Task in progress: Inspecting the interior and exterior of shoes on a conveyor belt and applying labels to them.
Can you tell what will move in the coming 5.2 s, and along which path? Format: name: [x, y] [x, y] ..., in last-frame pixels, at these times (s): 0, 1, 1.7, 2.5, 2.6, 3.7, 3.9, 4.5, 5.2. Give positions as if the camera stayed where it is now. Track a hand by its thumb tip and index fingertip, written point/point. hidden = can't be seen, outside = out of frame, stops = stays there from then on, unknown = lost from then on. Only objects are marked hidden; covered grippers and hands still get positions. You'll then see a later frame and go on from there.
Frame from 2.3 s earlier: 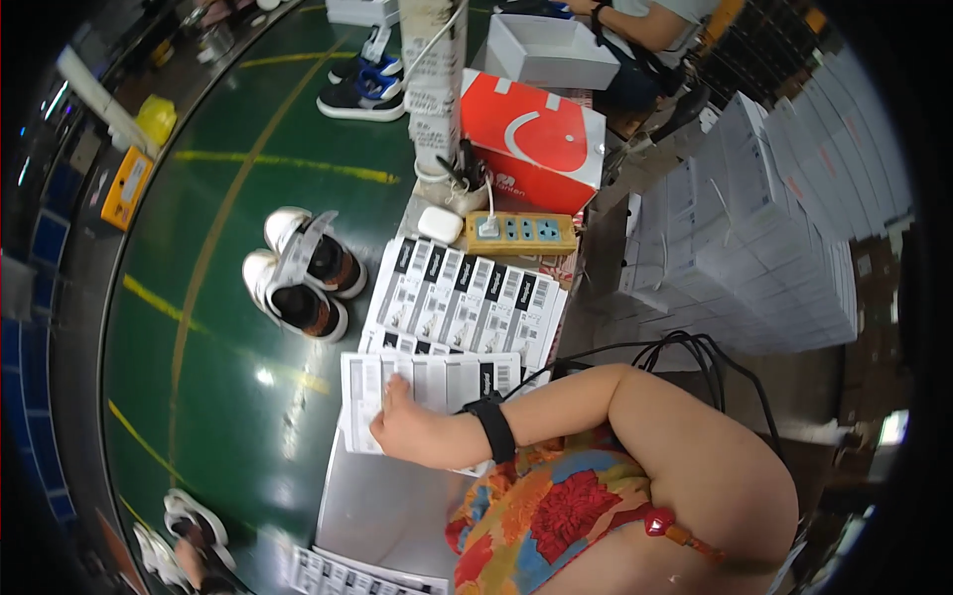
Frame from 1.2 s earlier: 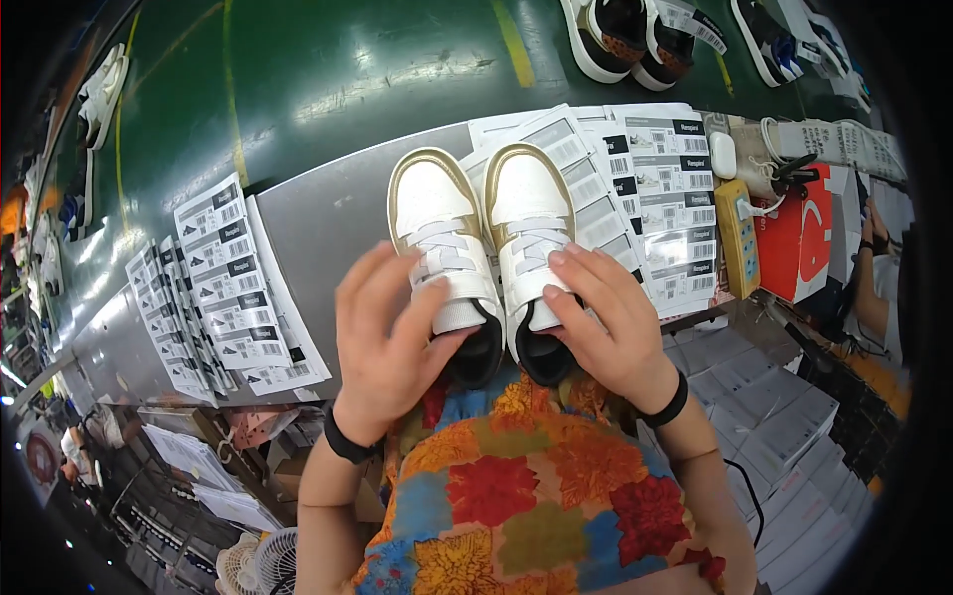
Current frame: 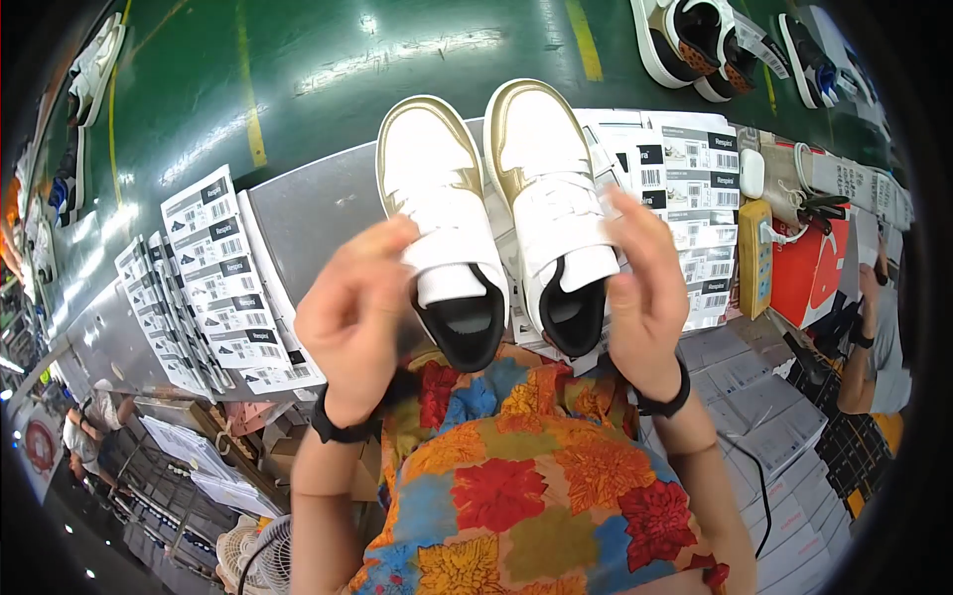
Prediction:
white and gold sneaker: [442, 231] [427, 205] [419, 142] [678, 15] stops
white and gold sneaker: [551, 216] [535, 180] [593, 146] [611, 22] stops
nearly empty label backing sheet: [603, 186] hidden hidden [585, 238] [585, 239] [581, 218] [578, 237] [597, 250] [554, 213]
white-shoe barcode label: hidden hidden hidden [592, 301] [591, 301] [586, 295] [705, 297] [543, 215] [616, 18]
left hand: [417, 272]/[417, 244] [407, 286]/[355, 174] [391, 207]/[423, 157] [527, 208]/[497, 182] [529, 207]/[501, 182] [574, 320]/[561, 331] [528, 298]/[515, 301] [492, 299]/[560, 279] [529, 238]/[501, 212]
right hand: [592, 280]/[596, 234] [594, 276]/[598, 196] [631, 205]/[606, 145] [569, 361]/[594, 346] [565, 359]/[592, 344] [630, 358]/[629, 353] [791, 351]/[785, 356] [618, 306]/[679, 230] [680, 45]/[712, 43]

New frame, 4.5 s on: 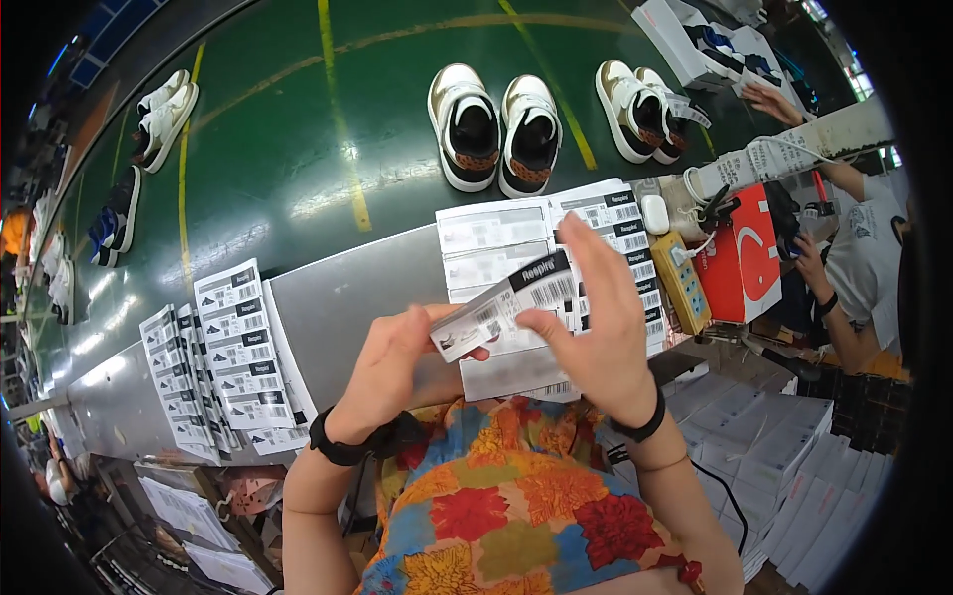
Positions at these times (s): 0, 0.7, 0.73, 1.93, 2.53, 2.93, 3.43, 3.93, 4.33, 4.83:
nearly empty label backing sheet: [499, 283] [492, 286] [484, 284] [578, 318] [613, 344] [665, 360] [808, 361] [697, 358] hidden hidden
white-shoe barcode label: [503, 306] [540, 118] [630, 112] stops
sheet of white-shoe labels: hidden [555, 306] [555, 306] [511, 295] [556, 326] [518, 275] [521, 304] stops
white-shoe barcode label: hidden hidden hidden hidden hidden [527, 277] [522, 317] stops
left hand: [428, 307]/[483, 311] [474, 304]/[453, 291] [470, 301]/[457, 281] [494, 257]/[497, 280] [545, 283]/[540, 302] [439, 229]/[456, 244] [427, 275]/[415, 257] [335, 273]/[329, 250] [325, 275]/[319, 249] [237, 196]/[203, 164]
right hand: [524, 317]/[552, 256] [556, 137]/[587, 124] [554, 155]/[577, 140] [644, 317]/[641, 307] [673, 344]/[672, 341] [719, 335]/[718, 331] [785, 393]/[784, 401] [684, 363]/[686, 367] [651, 313]/[648, 306] [753, 332]/[761, 333]

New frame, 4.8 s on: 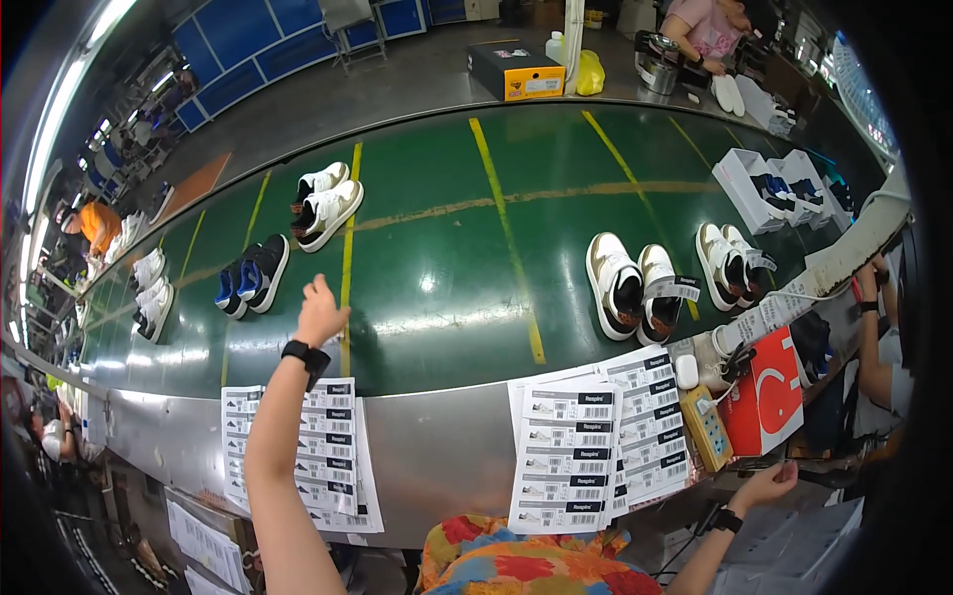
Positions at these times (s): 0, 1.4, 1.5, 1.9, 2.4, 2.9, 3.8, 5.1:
white and gold sneaker: [319, 183] [435, 404] [441, 425] [432, 445] [429, 454] [422, 441] [422, 410] [455, 303]
white and gold sneaker: [329, 214] [464, 404] [469, 417] [460, 441] [445, 449] [474, 450] [444, 403] [496, 318]
left hand: [344, 308]/[318, 271] [487, 522]/[485, 480] [499, 533]/[495, 497] [446, 493]/[430, 447] [451, 498]/[448, 480] [436, 420]/[428, 415] [423, 453]/[405, 413] [440, 310]/[435, 291]
right hand: [784, 463]/[791, 463] [498, 506]/[523, 427] [507, 499]/[522, 435] [531, 490]/[522, 444] [517, 506]/[509, 483] [482, 401]/[487, 400] [504, 449]/[511, 415] [531, 337]/[526, 316]

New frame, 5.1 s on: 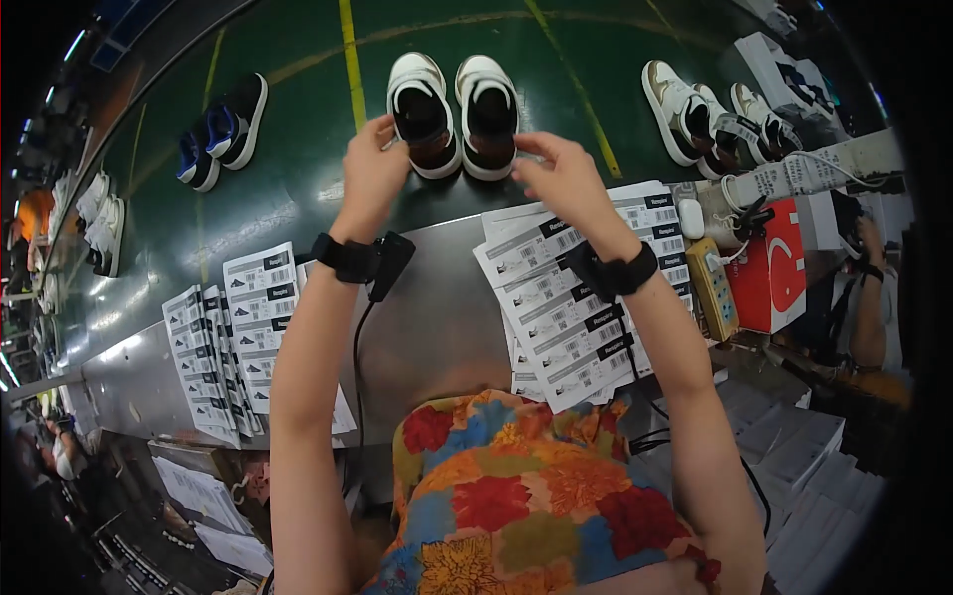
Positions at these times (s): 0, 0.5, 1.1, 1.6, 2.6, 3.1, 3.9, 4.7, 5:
white and gold sneaker: [423, 116] [492, 103] stops
white and gold sneaker: [487, 116] [567, 108] stops
black sneaker with blue lining: [200, 152] [200, 152] [200, 152] [200, 152] [200, 152] [200, 152] [200, 152] [200, 152] [254, 151]
black sneaker with blue lining: [237, 120] [237, 120] [237, 120] [237, 120] [237, 120] [237, 120] [237, 120] [237, 120] [277, 113]
white-shoe barcode label: [557, 309] [557, 309] [557, 309] [557, 309] [557, 309] [562, 362] [597, 88] stops
left hand: [404, 136]/[395, 118] [523, 305]/[525, 251] [524, 337]/[538, 263] [527, 338]/[538, 263] [528, 339]/[539, 264] [521, 340]/[536, 266] [501, 235]/[492, 237] [300, 128]/[269, 102] [283, 125]/[284, 133]
right hand: [522, 159]/[513, 136] [601, 290]/[612, 278] [600, 317]/[603, 301] [604, 293]/[605, 286] [607, 326]/[609, 288] [600, 373]/[609, 360] [568, 239]/[575, 204] [556, 353]/[558, 314] [568, 351]/[572, 312]

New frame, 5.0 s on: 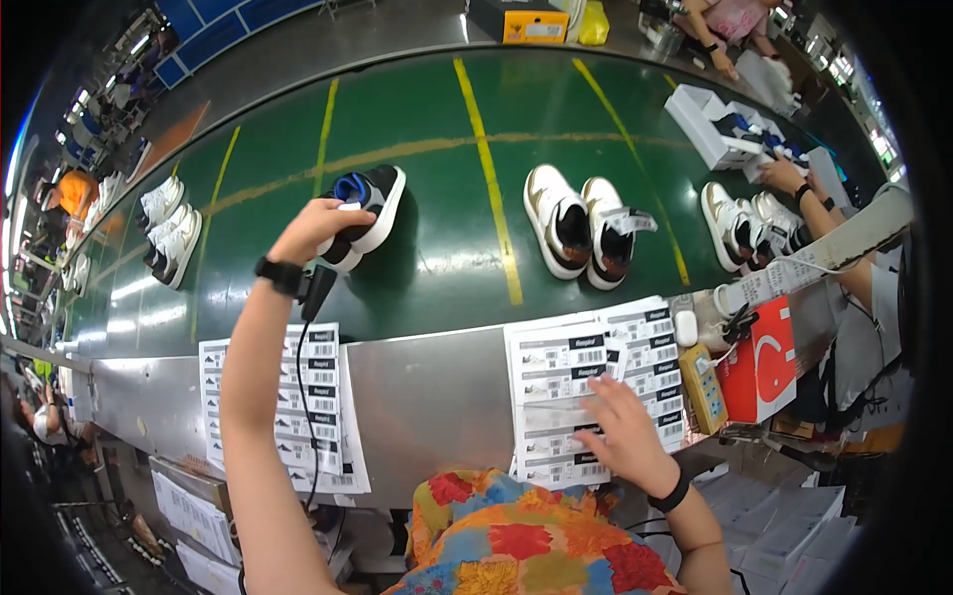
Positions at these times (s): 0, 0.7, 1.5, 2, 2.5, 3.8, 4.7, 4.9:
black sneaker with blue lining: [343, 231] [419, 380] [424, 360] [430, 368] [425, 373] [397, 321] [381, 277] [381, 277]
black sneaker with blue lining: [374, 205] [478, 388] [497, 386] [481, 381] [485, 381] [532, 276] [538, 230] [538, 230]
left hand: [368, 214]/[365, 221] [418, 433]/[404, 404] [437, 355]/[432, 353] [451, 394]/[440, 375] [424, 423]/[431, 353] [396, 336]/[436, 333] [291, 424]/[276, 398] [328, 439]/[295, 410]
right hand: [582, 439]/[588, 406] [483, 454]/[487, 411] [482, 334]/[488, 336] [501, 391]/[496, 381] [525, 398]/[482, 351] [548, 267]/[552, 221] [384, 382]/[397, 367] [345, 372]/[361, 362]

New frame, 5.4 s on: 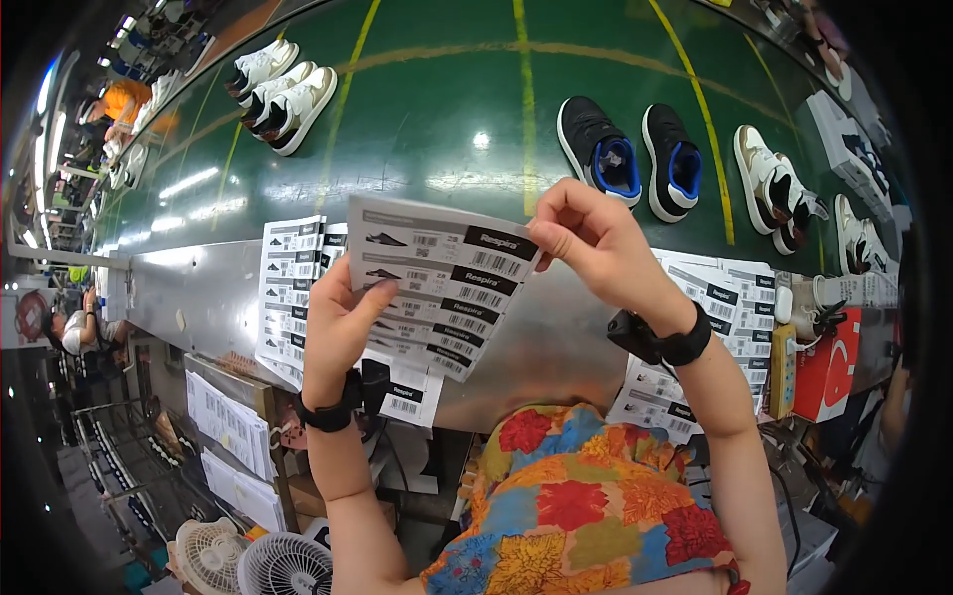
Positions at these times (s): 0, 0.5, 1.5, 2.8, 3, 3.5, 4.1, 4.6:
sheet of black-shoe labels: [435, 286] [372, 348] [448, 313] stops
nearly empty label backing sheet: [427, 320] [421, 281] [581, 210] [601, 221] [589, 180] [507, 192] [671, 228] [857, 293]
sheet of black-shoe labels: [402, 399] [433, 373] [599, 412] [613, 392] [602, 352] [538, 333] [621, 257] [541, 245]
black-shoe barcode label: hidden hidden [581, 338] [610, 343] [640, 342] [746, 161] stops
left hand: [392, 286]/[386, 257] [340, 336]/[341, 312] [528, 232]/[545, 203] [578, 235]/[574, 214] [568, 224]/[554, 201] [458, 210]/[485, 186] [581, 237]/[639, 268] [456, 295]/[467, 276]
right hand: [539, 237]/[541, 231] [450, 250]/[464, 224] [654, 349]/[689, 267] [660, 372]/[683, 347] [660, 392]/[688, 374] [748, 165]/[763, 169] [685, 209]/[678, 165] [857, 341]/[863, 318]

